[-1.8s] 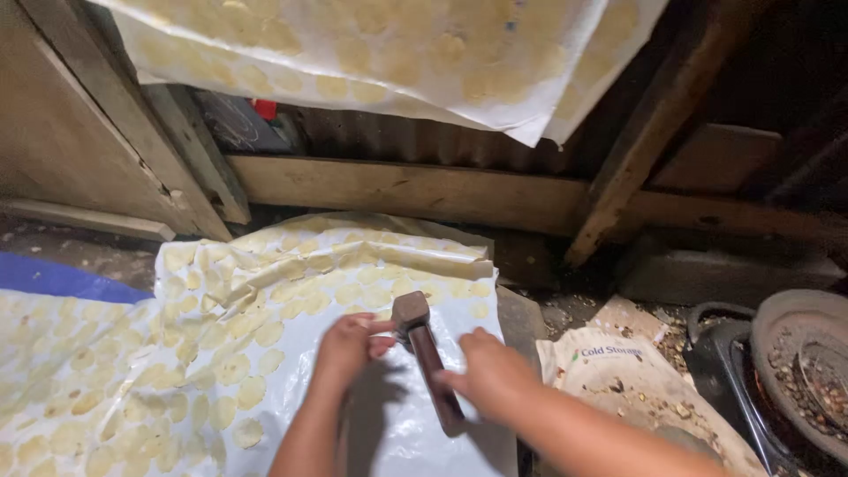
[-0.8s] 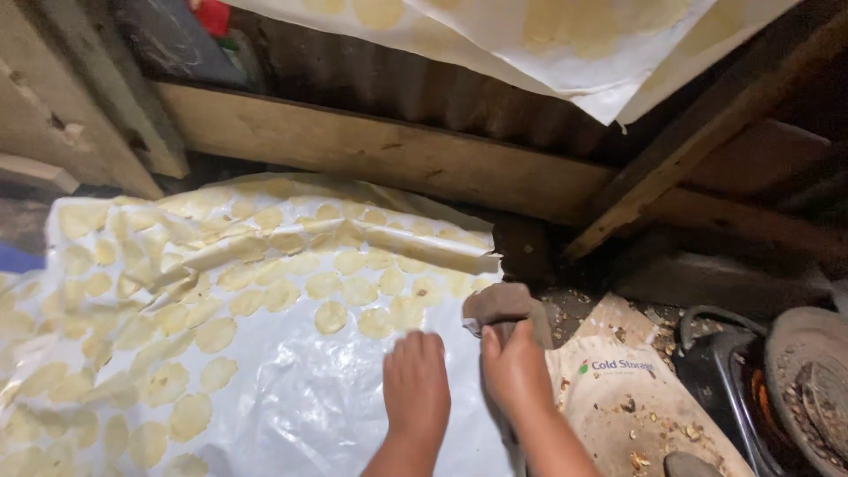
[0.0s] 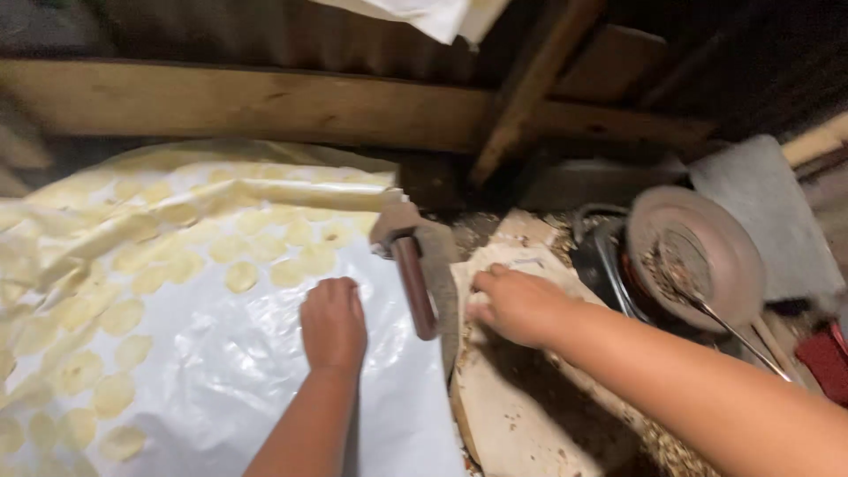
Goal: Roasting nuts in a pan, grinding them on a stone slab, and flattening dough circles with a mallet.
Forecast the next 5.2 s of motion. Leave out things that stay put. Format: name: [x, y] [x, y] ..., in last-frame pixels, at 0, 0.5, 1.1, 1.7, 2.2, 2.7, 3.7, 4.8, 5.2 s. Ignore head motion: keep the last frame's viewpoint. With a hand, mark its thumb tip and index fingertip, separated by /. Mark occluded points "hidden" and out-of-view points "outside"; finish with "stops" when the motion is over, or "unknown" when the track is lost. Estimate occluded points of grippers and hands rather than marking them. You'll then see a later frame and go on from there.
wire mesh strainer with metal handle: [689, 281] [682, 292] [691, 289] [561, 346] [649, 411] outside stops
perforated metal skimmer with wooden handle: hidden outside outside outside outside outside [809, 294] [742, 267] [712, 274]
batch of brown roasted nuts: hidden [673, 277] [703, 272] [517, 343] [538, 360] stops
left hand: [356, 293]/[355, 291] [441, 329]/[444, 328] [555, 380]/[540, 329] [566, 392]/[509, 317] [560, 389]/[540, 334] [557, 385]/[539, 332] [537, 388]/[520, 338] [537, 383]/[526, 341] [533, 371]/[532, 337]
right hand: [479, 310]/[483, 291] [784, 397]/[847, 396] [789, 414]/[772, 387] outside/[693, 467] outside outside outside [791, 399]/[796, 369] [773, 409]/[772, 387]

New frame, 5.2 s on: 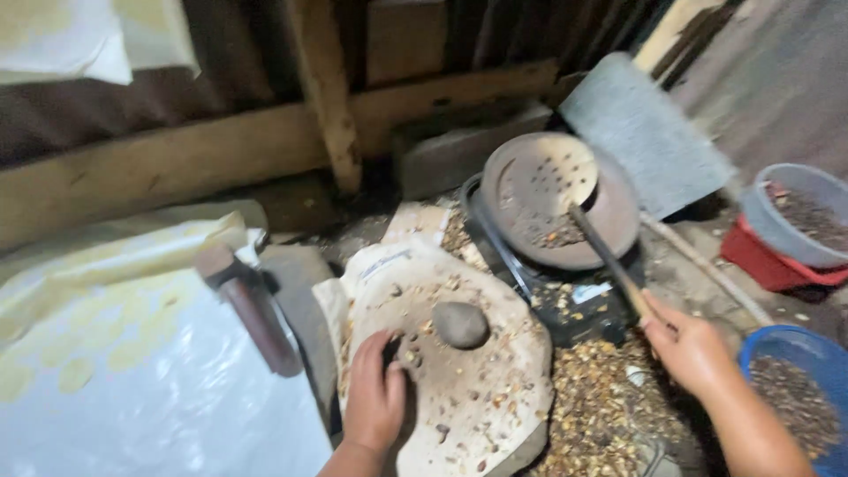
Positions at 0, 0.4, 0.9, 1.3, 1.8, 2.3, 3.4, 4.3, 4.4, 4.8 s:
round grey pounding stone: [460, 325] [452, 331] [501, 360] [453, 372] [472, 363] [442, 362] [444, 355] [443, 351] [445, 359] [418, 369]
left hand: [399, 375]/[390, 340] [420, 368]/[413, 341] [445, 365]/[439, 359] [422, 374]/[417, 352] [415, 367]/[411, 362] [410, 374]/[407, 357] [400, 368]/[400, 353] [397, 372]/[396, 362] [398, 370]/[397, 363] [391, 383]/[385, 358]
right hand: [649, 331]/[649, 308] [452, 363]/[428, 315] [494, 368]/[503, 331] [450, 383]/[438, 353] [456, 371]/[454, 340] [443, 372]/[439, 334] [437, 360]/[437, 328] [436, 367]/[434, 333] [436, 375]/[431, 342] [419, 378]/[409, 344]

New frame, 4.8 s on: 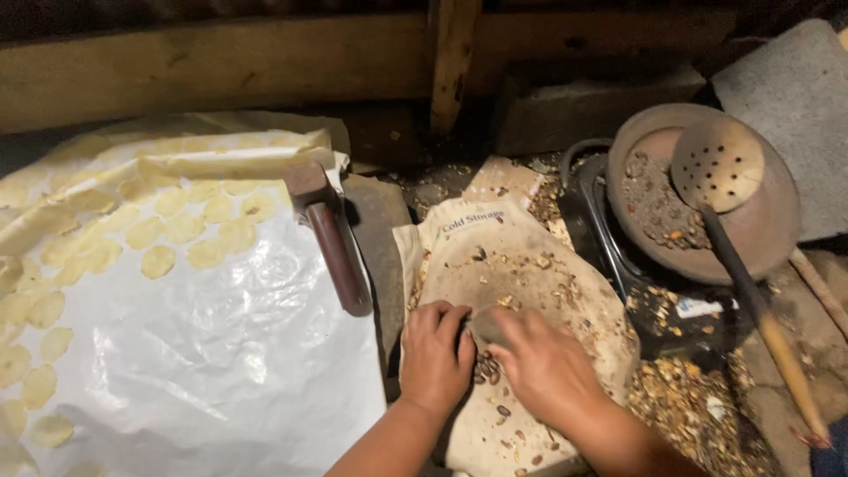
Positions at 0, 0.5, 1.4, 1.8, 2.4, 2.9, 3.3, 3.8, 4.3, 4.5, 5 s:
round grey pounding stone: [493, 329] [508, 321] [500, 316] [505, 313] [506, 295] [511, 317] [497, 297] [512, 318] [479, 294] [498, 283] [513, 300]
left hand: [466, 336]/[464, 309] [474, 323]/[481, 307] [465, 329]/[467, 314] [471, 321]/[469, 313] [464, 334]/[463, 317] [478, 312]/[471, 312] [450, 337]/[450, 319] [454, 320]/[451, 318] [464, 335]/[462, 324] [461, 343]/[470, 325] [469, 342]/[466, 330]
right hand: [500, 341]/[495, 302] [516, 337]/[512, 297] [508, 328]/[498, 297] [509, 335]/[496, 306] [508, 308]/[504, 273] [515, 327]/[516, 290] [496, 306]/[498, 273] [517, 333]/[518, 311] [488, 302]/[469, 277] [499, 291]/[501, 260] [519, 310]/[522, 287]

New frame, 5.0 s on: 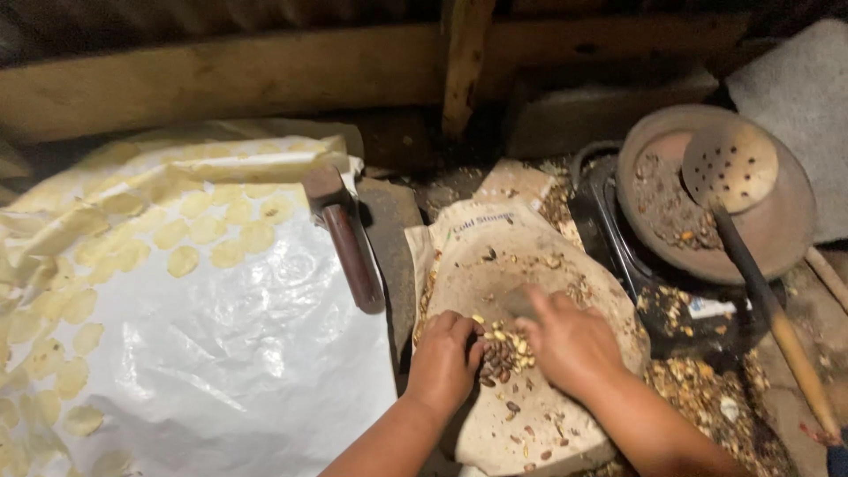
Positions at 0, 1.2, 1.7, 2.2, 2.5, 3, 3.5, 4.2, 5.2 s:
round grey pounding stone: [521, 305] [543, 304] [560, 300] [548, 306] [548, 307] [577, 303] [582, 325] stops
left hand: [478, 346]/[474, 334] [491, 360]/[481, 354] [513, 336]/[483, 300] [506, 356]/[478, 314] [508, 356]/[479, 316] [494, 354]/[479, 318] [494, 331]/[501, 329] [496, 420]/[488, 416] [495, 398]/[496, 433]
right hand: [526, 314]/[529, 291] [546, 312]/[556, 283] [564, 307]/[571, 267] [549, 309]/[544, 281] [545, 313]/[551, 278] [574, 330]/[574, 283] [521, 323]/[521, 321] [557, 347]/[553, 353] [548, 355]/[557, 367]

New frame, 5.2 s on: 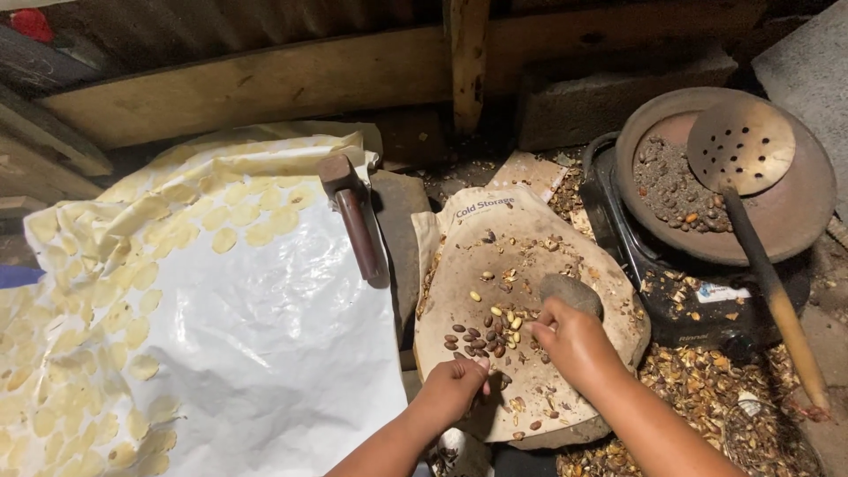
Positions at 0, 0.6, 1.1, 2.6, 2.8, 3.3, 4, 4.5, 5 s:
wooden-handled mallet: [351, 213] [351, 213] [351, 213] [351, 213] [351, 213] [351, 213] [351, 213] [359, 186] [302, 139]
handful of pale shelled kernels: [510, 326] [507, 326] [451, 407] hidden hidden [509, 310] [287, 258] hidden hidden
left hand: [484, 364]/[484, 395] [501, 386]/[505, 411] [466, 374]/[492, 385] [446, 272]/[450, 291] [484, 296]/[475, 284] [468, 287]/[472, 292] [272, 237]/[279, 244] [277, 246]/[282, 232] [290, 222]/[283, 217]
right hand: [533, 324]/[541, 335] [526, 322]/[519, 311] [523, 310]/[519, 317] [497, 313]/[500, 313] [503, 317]/[500, 310] [536, 292]/[523, 286] [372, 232]/[377, 223] [339, 192]/[360, 194] [278, 149]/[286, 179]

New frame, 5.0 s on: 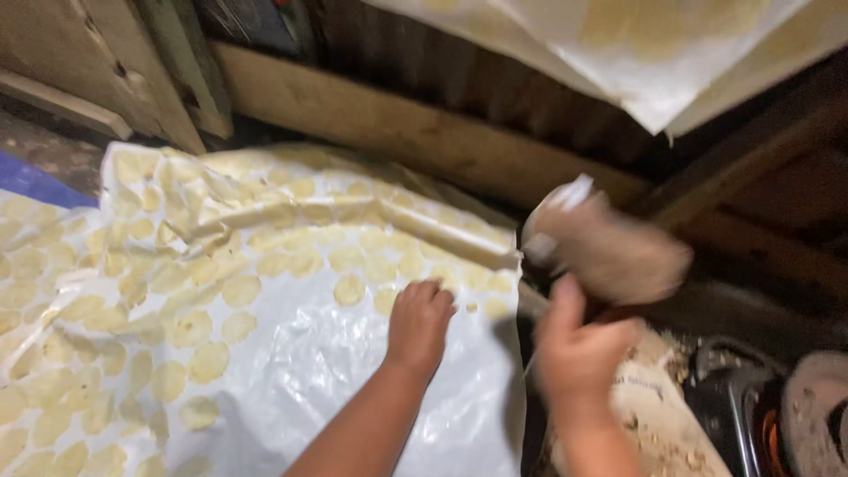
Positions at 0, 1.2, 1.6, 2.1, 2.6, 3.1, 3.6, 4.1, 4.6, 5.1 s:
wooden-handled mallet: [596, 285] [495, 316] [634, 276] [514, 306] [467, 326] [474, 317] [455, 347] [557, 304] [456, 327] [482, 312]
left hand: [453, 311]/[449, 302] [431, 310]/[433, 304] [448, 316]/[442, 315] [413, 326]/[418, 310] [397, 325]/[403, 316] [415, 345]/[416, 341] [386, 343]/[382, 331] [413, 329]/[411, 328] [351, 350]/[355, 341] [384, 337]/[383, 340]
right hand: [565, 282]/[551, 313] [479, 322]/[502, 329] [594, 272]/[587, 295] [495, 318]/[512, 337] [450, 337]/[478, 340] [457, 327]/[480, 328] [437, 358]/[463, 358] [522, 317]/[517, 342] [440, 336]/[456, 341] [456, 322]/[469, 334]

